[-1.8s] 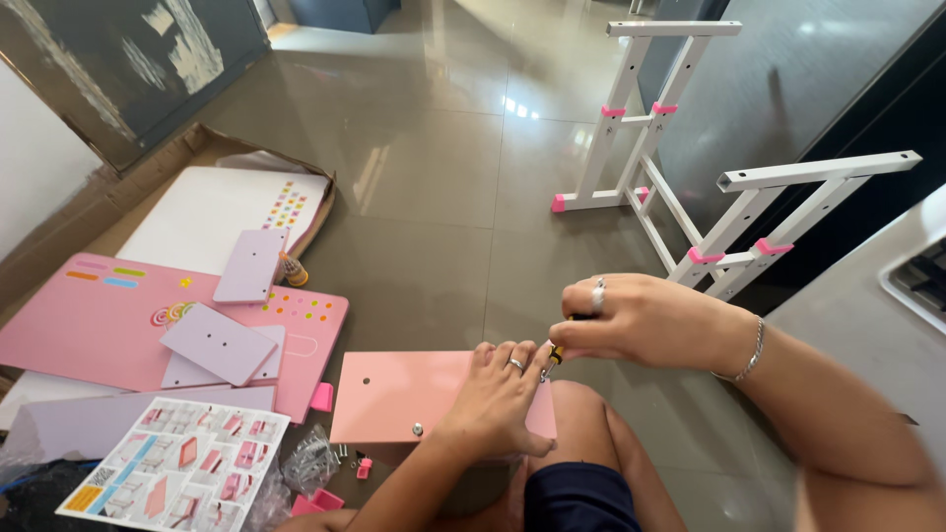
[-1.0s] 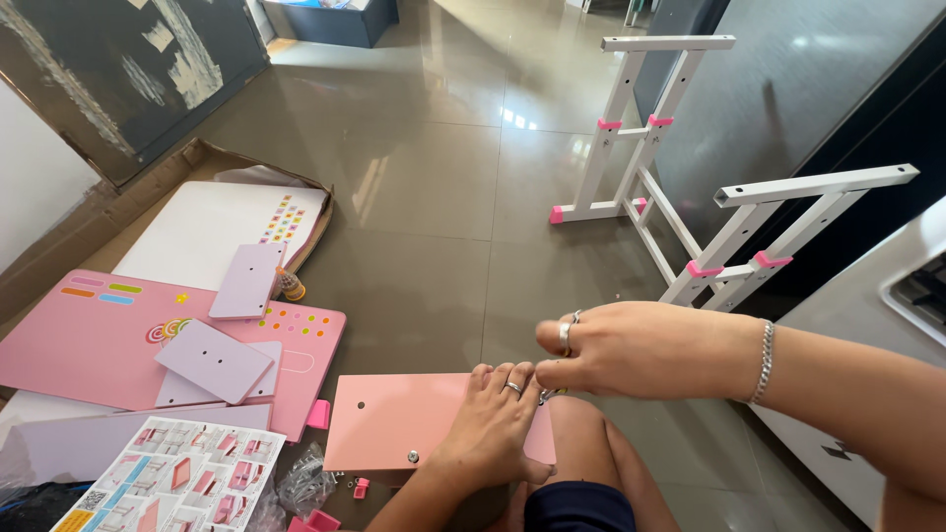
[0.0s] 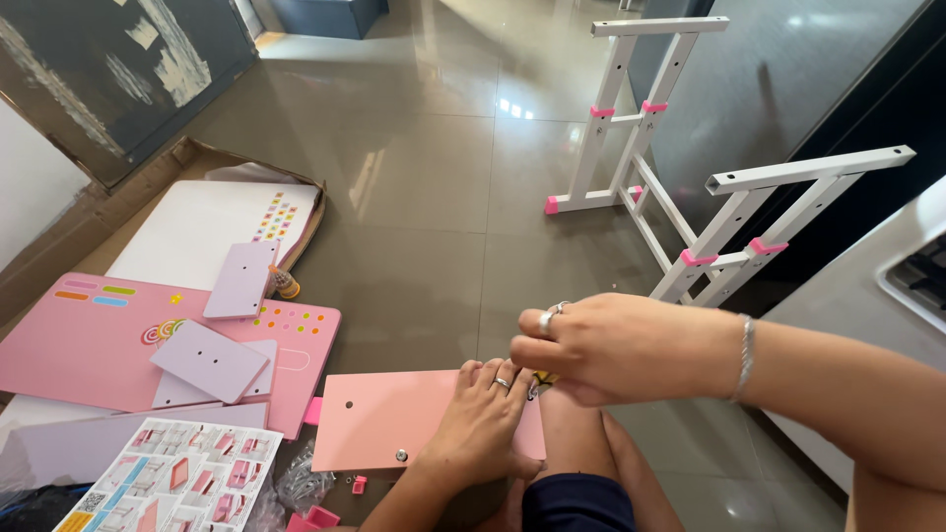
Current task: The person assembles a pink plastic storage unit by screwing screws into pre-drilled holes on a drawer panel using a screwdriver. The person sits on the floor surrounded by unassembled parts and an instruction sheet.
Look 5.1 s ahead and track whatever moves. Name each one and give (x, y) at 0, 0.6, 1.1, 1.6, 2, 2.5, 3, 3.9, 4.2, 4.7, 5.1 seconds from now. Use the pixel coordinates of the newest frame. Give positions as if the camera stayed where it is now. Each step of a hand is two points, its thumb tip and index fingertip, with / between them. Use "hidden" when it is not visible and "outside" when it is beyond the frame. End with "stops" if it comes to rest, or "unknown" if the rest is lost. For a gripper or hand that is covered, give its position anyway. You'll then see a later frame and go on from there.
yellow and black screwdriver: (544, 377) (532, 380) (536, 374) (543, 367) (544, 370) (541, 353) (534, 368) (554, 384) (560, 373) (566, 396) (545, 370)
silver screw: (532, 395) (530, 395) (532, 398) (532, 397) (528, 397) (528, 404) (527, 414) (529, 418) (534, 415) (534, 421) (534, 426)
left hand: (533, 474)/(521, 373) (539, 474)/(521, 372) (538, 474)/(522, 373) (537, 474)/(524, 366) (533, 472)/(523, 366) (538, 474)/(519, 369) (533, 471)/(518, 374) (535, 485)/(526, 377) (534, 488)/(517, 402) stops
right hand: (553, 395)/(546, 361) (546, 398)/(532, 365) (541, 398)/(530, 360) (548, 386)/(546, 353) (550, 393)/(557, 353) (532, 387)/(511, 391) (549, 359)/(518, 370) (578, 383)/(546, 381) (546, 383)/(546, 373) (590, 392)/(555, 413) (558, 388)/(531, 383)

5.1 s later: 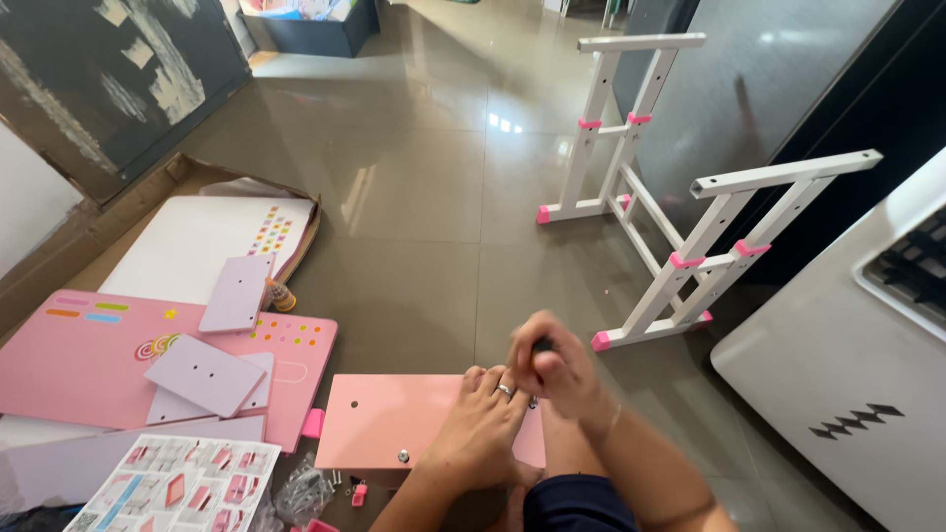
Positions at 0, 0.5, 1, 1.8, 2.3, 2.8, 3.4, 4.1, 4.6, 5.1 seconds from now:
yellow and black screwdriver: (542, 350) (549, 341) (544, 366) (525, 369) (554, 347) (554, 364) (539, 333) (556, 350) (570, 373) (556, 353)
left hand: (534, 476)/(522, 392) (537, 478)/(515, 400) (537, 471)/(525, 391) (537, 469)/(520, 384) (532, 464)/(521, 371) (534, 465)/(522, 382) (533, 463)/(515, 380) (536, 469)/(522, 385) (538, 468)/(529, 369) (535, 468)/(519, 390)
right hand: (554, 365)/(530, 364) (558, 356)/(545, 356) (567, 364)/(533, 373) (548, 361)/(512, 369) (526, 344)/(531, 340) (575, 361)/(543, 374) (514, 339)/(520, 346) (574, 349)/(564, 373) (562, 371)/(548, 359) (574, 352)/(564, 375)

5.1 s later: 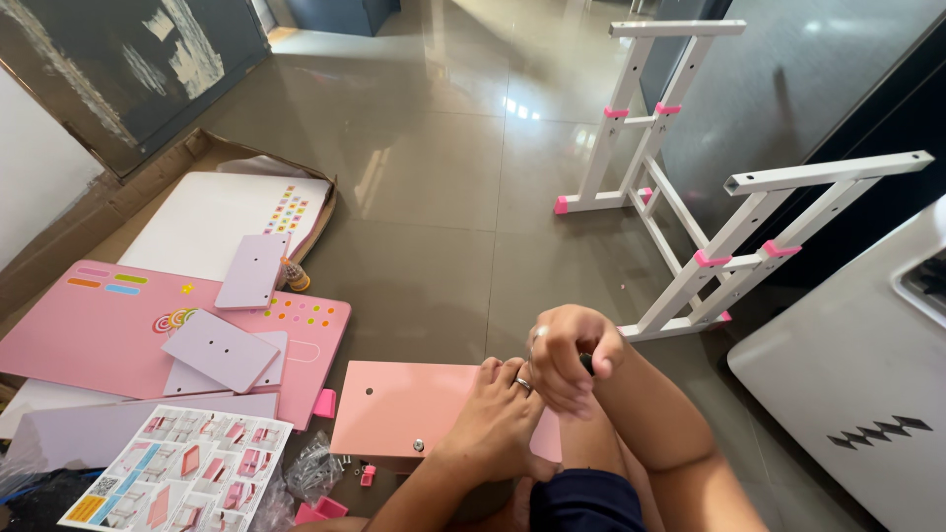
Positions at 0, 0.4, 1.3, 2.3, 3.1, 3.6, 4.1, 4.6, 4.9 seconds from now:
yellow and black screwdriver: (585, 362) (570, 352) (562, 339) (567, 356) (563, 355) (553, 364) (533, 376) (565, 406) (563, 386)
silver screw: hidden hidden (550, 399) (552, 416) (555, 415) (562, 410) (562, 426) (561, 443) (555, 440)
left hand: (550, 472)/(537, 391) (551, 474)/(536, 390) (550, 478)/(540, 386) (553, 489)/(539, 397) (554, 487)/(541, 393) (537, 473)/(541, 377) (524, 500)/(531, 402) (536, 497)/(549, 397) (537, 507)/(550, 410)
right hand: (606, 362)/(592, 385) (584, 360)/(562, 379) (556, 362)/(553, 358) (571, 373)/(560, 371) (569, 357)/(556, 374) (573, 354)/(537, 350) (530, 392)/(515, 374) (591, 400)/(550, 406) (562, 418)/(564, 405)

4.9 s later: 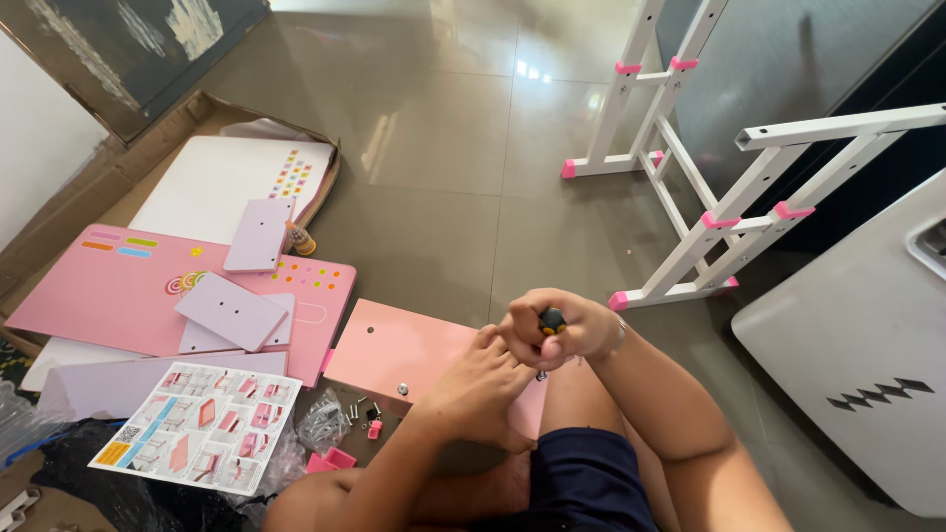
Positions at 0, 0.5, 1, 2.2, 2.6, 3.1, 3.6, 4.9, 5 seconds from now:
yellow and black screwdriver: (550, 325) (537, 343) (544, 330) (566, 334) (543, 336) (534, 342) (554, 329) (536, 325) (525, 333)
silver screw: (541, 375) (532, 372) (531, 371) (532, 382) stops
left hand: (528, 445)/(541, 356) (526, 448)/(535, 362) (524, 445)/(523, 359) (525, 451)/(532, 360) (525, 458)/(528, 376) (530, 458)/(528, 371) (528, 460)/(530, 370) (529, 455)/(525, 366) (530, 457)/(528, 358)
right hand: (548, 353)/(551, 345) (560, 331)/(528, 347) (566, 331)/(538, 334) (556, 345)/(542, 340) (563, 331)/(542, 345) (558, 341)/(520, 334) (554, 340)/(548, 339) (546, 326)/(516, 312) (546, 324)/(513, 320)

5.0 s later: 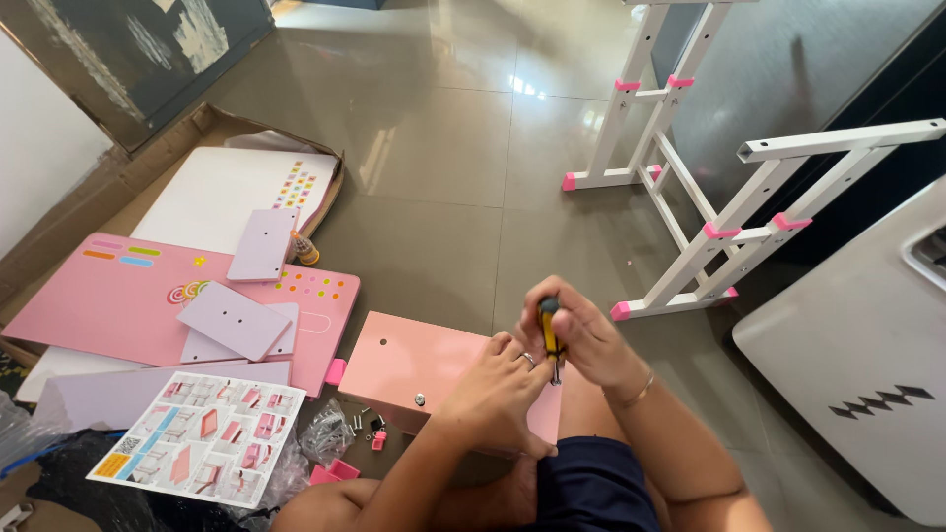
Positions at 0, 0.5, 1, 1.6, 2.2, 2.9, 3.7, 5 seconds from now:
yellow and black screwdriver: (550, 328) (564, 324) (559, 352) (560, 307) (540, 305) (539, 317) (560, 311) (534, 293)
pink drawer panel assembly: (449, 374) (450, 371) (449, 371) (445, 375) (434, 373) stops
silver screw: (556, 381) (556, 376) hidden hidden (529, 352) (534, 351) hidden (529, 359)
left hand: (547, 455)/(545, 357) (542, 452)/(549, 367) (538, 456)/(541, 387) (542, 437)/(540, 344) (536, 421)/(522, 344) (538, 435)/(515, 372) (526, 429)/(511, 369) (536, 434)/(521, 346)
right hand: (572, 319)/(536, 317) (544, 333)/(551, 332) (577, 357)/(558, 367) (569, 310)/(544, 305) (520, 310)/(531, 316) (546, 329)/(536, 331) (574, 314)/(557, 332) (533, 304)/(533, 314)

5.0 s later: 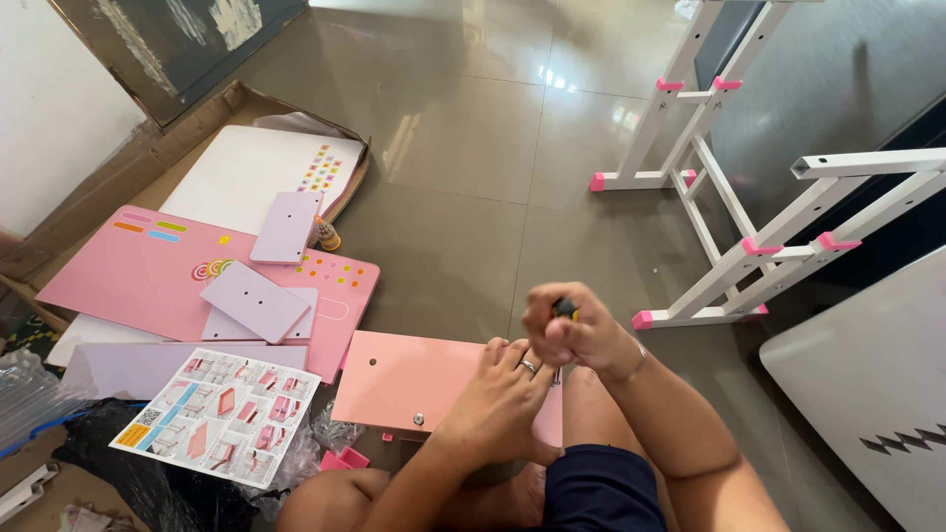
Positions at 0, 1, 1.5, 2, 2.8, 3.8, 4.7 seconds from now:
yellow and black screwdriver: (565, 312) (586, 370) (579, 383) (606, 351) (578, 346) (567, 323) (569, 319)
pink drawer panel assembly: (448, 387) (449, 408) stops
silver screw: (556, 381) hidden hidden (565, 409) (562, 412) (554, 381) (558, 390)
left hand: (554, 456)/(544, 362) (560, 474)/(546, 374) (556, 479)/(545, 407) (557, 480)/(557, 375) (556, 483)/(548, 394) (554, 442)/(538, 370) (561, 451)/(547, 366)
right hand: (564, 325)/(561, 333) (621, 362)/(575, 375) (608, 411)/(581, 403) (601, 359)/(582, 350) (566, 355)/(564, 352) (578, 341)/(565, 343) (585, 348)/(581, 342)

